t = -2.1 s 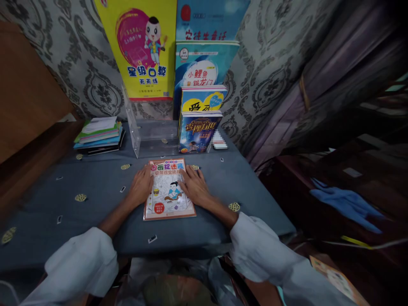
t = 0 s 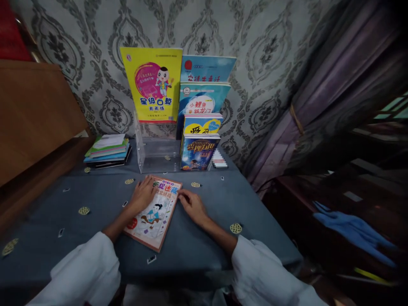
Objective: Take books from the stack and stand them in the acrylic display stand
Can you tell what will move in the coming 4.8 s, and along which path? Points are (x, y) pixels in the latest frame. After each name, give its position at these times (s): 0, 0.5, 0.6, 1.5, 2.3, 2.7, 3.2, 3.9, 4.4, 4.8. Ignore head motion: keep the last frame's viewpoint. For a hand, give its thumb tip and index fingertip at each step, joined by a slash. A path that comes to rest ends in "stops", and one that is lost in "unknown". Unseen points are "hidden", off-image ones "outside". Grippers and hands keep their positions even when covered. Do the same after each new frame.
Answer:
orange-bordered picture puzzle book: (153, 211) (155, 210) (162, 209) (165, 209) (164, 208) (164, 208) (164, 208) (164, 208) (163, 215) (167, 213)
left hand: (155, 187)/(156, 180) (155, 187)/(154, 181) (154, 187)/(153, 184) (156, 189)/(158, 180) (171, 199)/(177, 187) (178, 214)/(186, 200) (183, 250)/(196, 235) (161, 203)/(161, 189) (142, 188)/(142, 186) (148, 177)/(154, 180)
right hand: (181, 196)/(175, 193) (173, 199)/(172, 188) (174, 194)/(172, 186) (171, 190)/(172, 179) (176, 181)/(172, 176) (176, 181)/(172, 177) (176, 181)/(171, 177) (167, 205)/(168, 190) (169, 220)/(169, 200) (182, 194)/(181, 189)

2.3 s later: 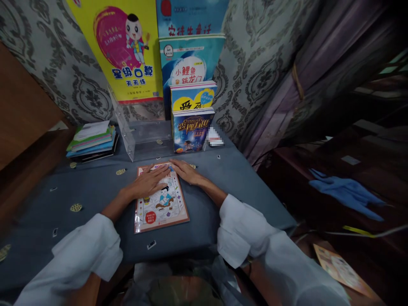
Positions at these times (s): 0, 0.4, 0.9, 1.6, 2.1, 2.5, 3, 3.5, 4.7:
orange-bordered picture puzzle book: (160, 196) (160, 196) (160, 196) (160, 196) (159, 202) (162, 200) (152, 195) (151, 214) (158, 212)
left hand: (167, 185)/(172, 171) (175, 198)/(183, 184) (182, 233)/(194, 216) (156, 191)/(154, 177) (134, 178)/(134, 175) (138, 165)/(146, 167) (105, 174)/(134, 197) (116, 198)/(135, 222) (108, 174)/(131, 204)
right hand: (170, 165)/(166, 161) (170, 166)/(166, 162) (170, 166)/(165, 162) (163, 191)/(163, 175) (167, 205)/(164, 186) (177, 179)/(176, 173) (168, 198)/(170, 198) (143, 195)/(130, 190) (186, 222)/(172, 207)

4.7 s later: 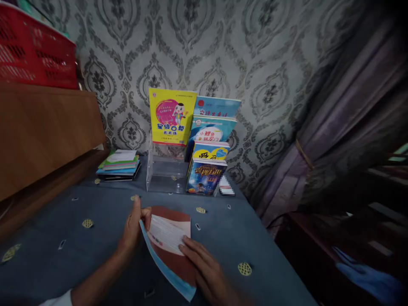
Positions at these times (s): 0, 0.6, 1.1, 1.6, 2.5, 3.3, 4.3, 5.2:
orange-bordered picture puzzle book: (170, 247) (162, 204) (165, 138) (169, 127) (168, 136) stops
left hand: (138, 197)/(145, 230) (146, 195)/(144, 185) (143, 145)/(145, 133) unknown
right hand: (191, 271)/(181, 246) (183, 209)/(177, 207) (187, 143)/(183, 142) (187, 127)/(186, 127) (189, 131)/(184, 118) (184, 159)/(174, 152) (171, 205)/(164, 199) (169, 214)/(162, 212)

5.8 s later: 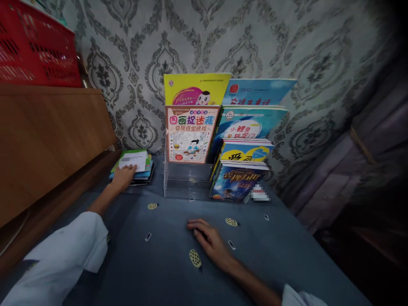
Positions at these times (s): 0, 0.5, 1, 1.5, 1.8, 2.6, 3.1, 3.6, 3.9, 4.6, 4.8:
thin white manual booklet: (134, 162) (135, 179) (147, 223) (183, 250) (184, 250) (187, 251) (186, 242) stops
left hand: (132, 173)/(137, 167) (134, 200)/(138, 196) (146, 255)/(155, 240) (185, 300)/(193, 273) (187, 300)/(194, 273) (183, 259)/(185, 250) (169, 222)/(174, 213) (170, 222)/(174, 213) (174, 222)/(181, 215) (195, 219)/(205, 213) (195, 225)/(206, 220)
right hand: (193, 230)/(185, 230) (193, 231)/(185, 231) (193, 232)/(183, 230) (182, 245)/(170, 238) (159, 249)/(152, 234) (194, 235)/(189, 218) (177, 247)/(171, 230) outside/(175, 294) outside/(179, 294) stops

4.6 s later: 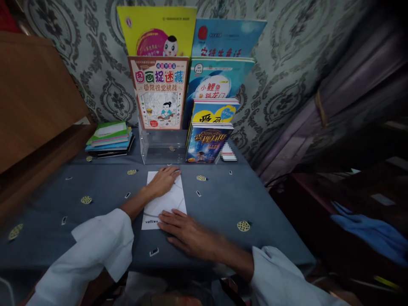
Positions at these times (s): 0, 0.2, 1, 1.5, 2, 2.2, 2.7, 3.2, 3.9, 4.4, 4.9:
left hand: (172, 179)/(181, 173) (172, 183)/(182, 179) (154, 181)/(158, 179) (151, 183)/(157, 177) (163, 196)/(164, 177) (174, 210)/(179, 188) (185, 237)/(200, 221) (173, 236)/(185, 224) (149, 183)/(155, 173) (150, 184)/(156, 175) (176, 224)/(181, 206)
right hand: (167, 241)/(155, 227) (167, 240)/(155, 227) (166, 239)/(155, 227) (172, 182)/(165, 176) (173, 175)/(167, 169) (173, 175)/(166, 170) (172, 178)/(165, 171) (168, 185)/(166, 175) (151, 217)/(141, 212) (169, 202)/(162, 191) (177, 188)/(171, 180)

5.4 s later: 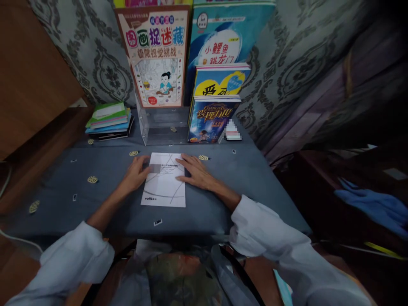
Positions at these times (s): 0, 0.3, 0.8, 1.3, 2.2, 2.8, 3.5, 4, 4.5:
thin white manual booklet: (164, 178) (167, 178) (170, 175) (170, 181) (170, 181) (170, 181) (170, 181) (173, 208) (165, 196)
left hand: (151, 165)/(151, 157) (153, 164)/(152, 162) (149, 177)/(156, 178) (155, 191)/(158, 189) (160, 181)/(160, 161) (192, 198)/(196, 179) (174, 213)/(176, 185) unknown
right hand: (176, 177)/(175, 160) (175, 180)/(174, 160) (201, 147)/(193, 141) (141, 180)/(138, 171) unknown

